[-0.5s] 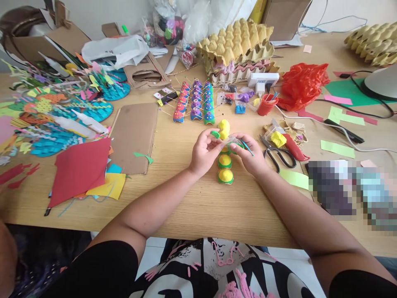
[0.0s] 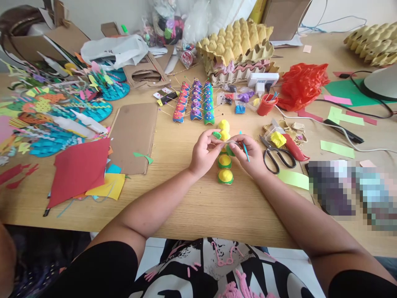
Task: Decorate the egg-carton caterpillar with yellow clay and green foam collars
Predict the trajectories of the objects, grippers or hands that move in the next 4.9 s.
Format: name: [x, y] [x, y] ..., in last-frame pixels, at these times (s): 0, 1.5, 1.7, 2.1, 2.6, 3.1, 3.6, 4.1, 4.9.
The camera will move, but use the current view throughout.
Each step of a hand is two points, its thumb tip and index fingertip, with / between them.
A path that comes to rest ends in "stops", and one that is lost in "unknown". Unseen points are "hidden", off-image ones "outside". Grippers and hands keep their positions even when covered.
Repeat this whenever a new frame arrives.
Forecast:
thin blue sculpting stick: [246, 151] [257, 138] [256, 144] [238, 148] [240, 151] [242, 152] [246, 152] [245, 153] [253, 152]
green clay strip: [216, 135] [215, 138] [218, 140] [221, 143] [226, 144] [229, 145] [228, 144] [227, 144] [234, 142]
left hand: [225, 144]/[219, 132] [217, 139]/[217, 137] [218, 140]/[219, 140] [218, 139]/[223, 142] [224, 142]/[225, 147] [224, 143]/[223, 144] [220, 142]/[219, 135] [227, 146]/[228, 143] [229, 146]/[227, 143]
right hand: [229, 144]/[230, 145] [250, 133]/[249, 126] [250, 134]/[241, 133] [222, 151]/[226, 140] [223, 150]/[223, 141] [226, 148]/[225, 144] [230, 145]/[228, 146] [231, 143]/[231, 153] [238, 137]/[234, 152]

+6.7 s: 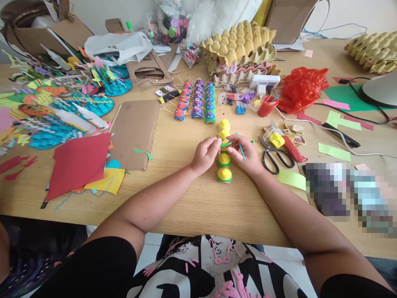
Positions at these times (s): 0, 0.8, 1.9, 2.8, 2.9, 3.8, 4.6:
thin blue sculpting stick: [241, 150] [250, 154] [239, 154] [245, 155] [245, 156] [256, 150] [248, 150]
left hand: [222, 138]/[218, 152] [230, 151]/[225, 141] [226, 144]/[222, 149] [233, 153]/[233, 143] [233, 152]/[233, 145] [230, 149]/[229, 149] [230, 149]/[232, 139]
right hand: [225, 148]/[226, 141] [236, 140]/[237, 156] [220, 155]/[220, 143] [231, 146]/[231, 156] [230, 146]/[231, 158] [246, 132]/[238, 144] [233, 140]/[233, 148]

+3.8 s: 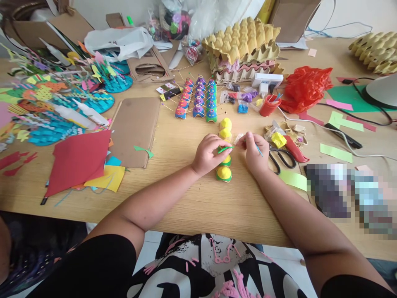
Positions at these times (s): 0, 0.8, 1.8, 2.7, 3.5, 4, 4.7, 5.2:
thin blue sculpting stick: [258, 150] [249, 149] hidden [241, 127] [243, 129] [241, 127] [242, 126] [243, 130]
green clay strip: [225, 149] [230, 143] [217, 116] [226, 122] [227, 123] [224, 120] [223, 120] [227, 123]
left hand: [232, 149]/[231, 148] [232, 149]/[234, 138] [225, 116]/[223, 107] [231, 124]/[232, 121] [229, 122]/[226, 127] [226, 120]/[226, 120] [225, 120]/[226, 119] [226, 119]/[222, 129]
right hand: [248, 131]/[239, 144] [235, 140]/[235, 147] unknown

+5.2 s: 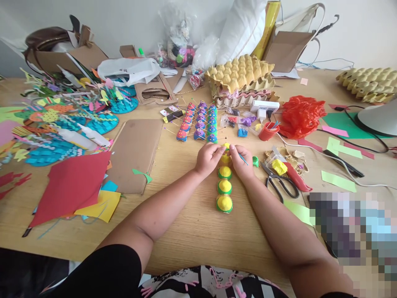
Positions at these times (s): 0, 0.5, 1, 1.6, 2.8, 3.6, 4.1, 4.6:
left hand: [225, 147]/[222, 155] [225, 146]/[223, 149] [230, 151]/[228, 145] [227, 148]/[226, 150] [224, 146]/[221, 154] [227, 148]/[226, 148] stops

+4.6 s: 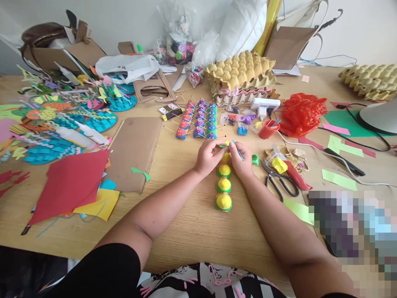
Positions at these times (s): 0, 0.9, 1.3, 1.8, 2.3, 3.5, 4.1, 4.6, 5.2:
green clay strip: [224, 147] [223, 146] [222, 146] [227, 147] [230, 144] [229, 148] [234, 148] [226, 145] [225, 143]
right hand: [230, 142]/[229, 154] [228, 142]/[226, 146] [227, 144]/[228, 150] [232, 141]/[230, 151] [228, 144]/[229, 152] [234, 143]/[230, 152] [225, 144]/[227, 146] [231, 142]/[230, 154] [226, 144]/[228, 146]

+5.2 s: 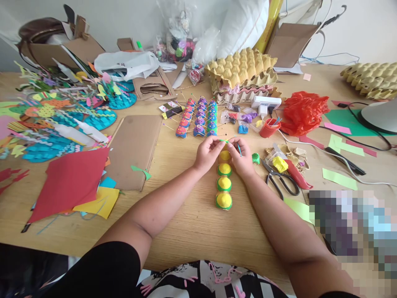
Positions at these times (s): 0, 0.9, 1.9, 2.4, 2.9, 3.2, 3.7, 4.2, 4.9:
green clay strip: [226, 142] [232, 144] [235, 145] [229, 143] [228, 148] [229, 149] [225, 149] stops
left hand: [226, 142]/[222, 142] [225, 142]/[221, 143] [227, 142]/[225, 138] [226, 141]/[225, 141] [225, 141]/[226, 145] [227, 143]/[228, 144] [234, 150]/[233, 149] stops
right hand: [227, 142]/[229, 145] [225, 144]/[226, 146] [228, 143]/[230, 148] [230, 143]/[231, 150] [232, 145]/[232, 154] [232, 147]/[231, 154] [233, 147]/[233, 155] [243, 141]/[241, 148] [232, 147]/[231, 153]

